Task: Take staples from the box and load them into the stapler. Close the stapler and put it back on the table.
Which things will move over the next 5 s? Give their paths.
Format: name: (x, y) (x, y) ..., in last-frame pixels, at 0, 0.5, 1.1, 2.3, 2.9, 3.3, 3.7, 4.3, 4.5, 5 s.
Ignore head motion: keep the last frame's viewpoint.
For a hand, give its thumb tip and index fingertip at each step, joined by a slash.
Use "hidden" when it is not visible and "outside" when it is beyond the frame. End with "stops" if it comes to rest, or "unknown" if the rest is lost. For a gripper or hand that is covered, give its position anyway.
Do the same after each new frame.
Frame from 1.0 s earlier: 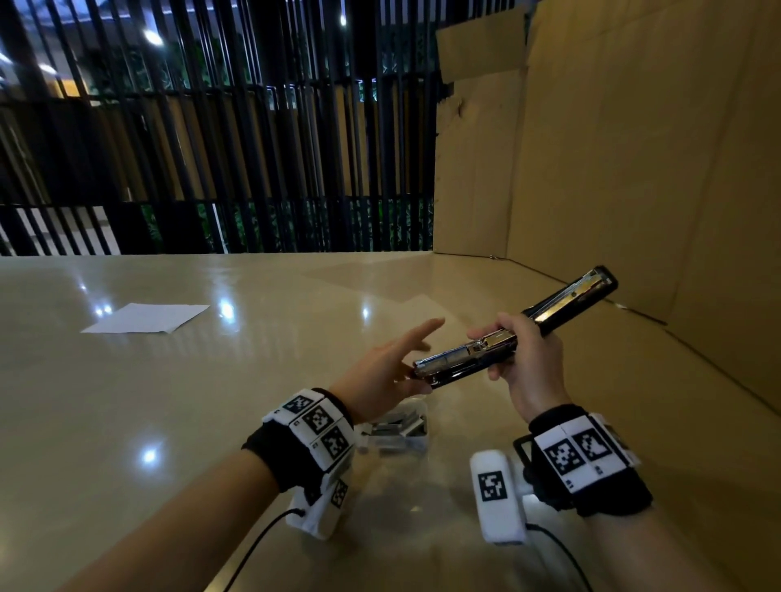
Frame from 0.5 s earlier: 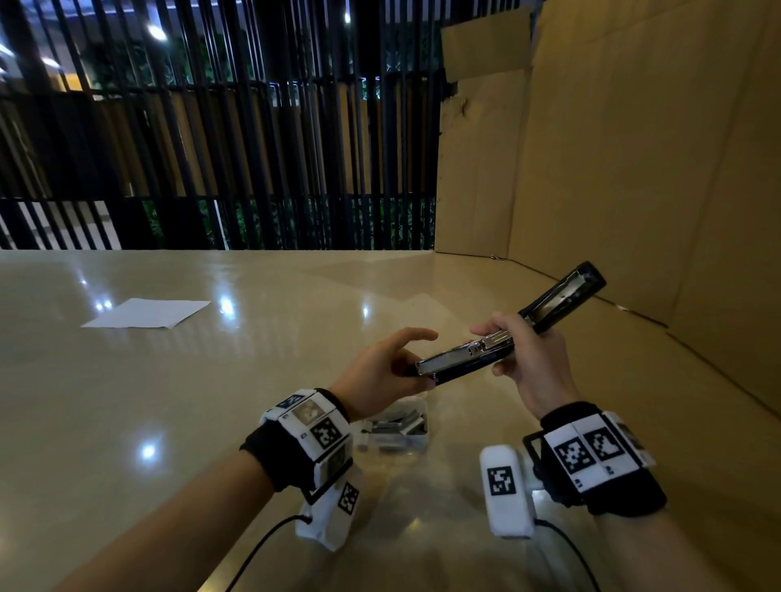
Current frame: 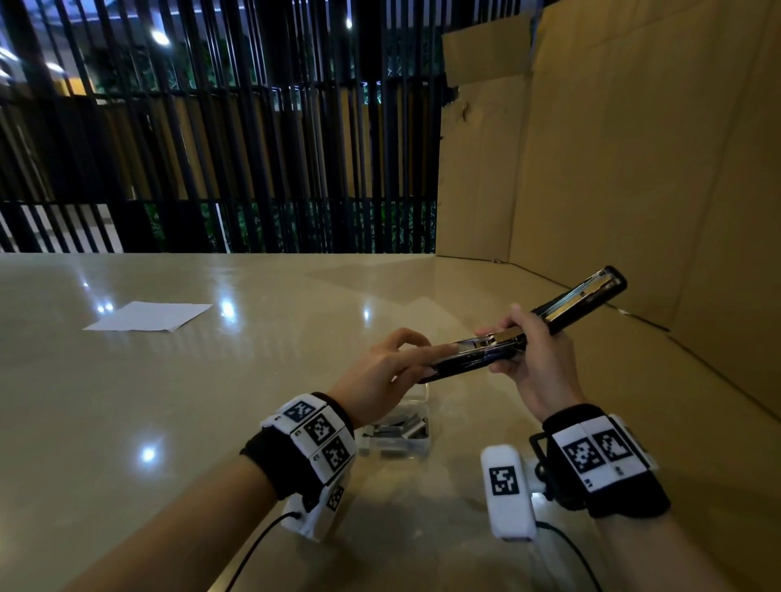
black stapler: (503, 343) (498, 345) (471, 352) (445, 353) (444, 355) (444, 349) (443, 345) (446, 359) (467, 371) (478, 411)
left hand: (435, 367)/(456, 339) (417, 364)/(450, 343) (416, 365)/(445, 347) (403, 356)/(420, 347) (416, 366)/(419, 320) (421, 378)/(421, 313) (411, 369)/(411, 318) (426, 377)/(438, 328) (421, 379)/(434, 340) (403, 363)/(408, 366)
right hand: (510, 307)/(502, 323) (511, 301)/(497, 323) (463, 330)/(472, 329) (453, 330)/(455, 326) (458, 327)/(461, 340) (468, 332)/(463, 330) (455, 367)/(448, 320) (454, 392)/(448, 343) (477, 407)/(464, 361) (499, 443)/(478, 401)

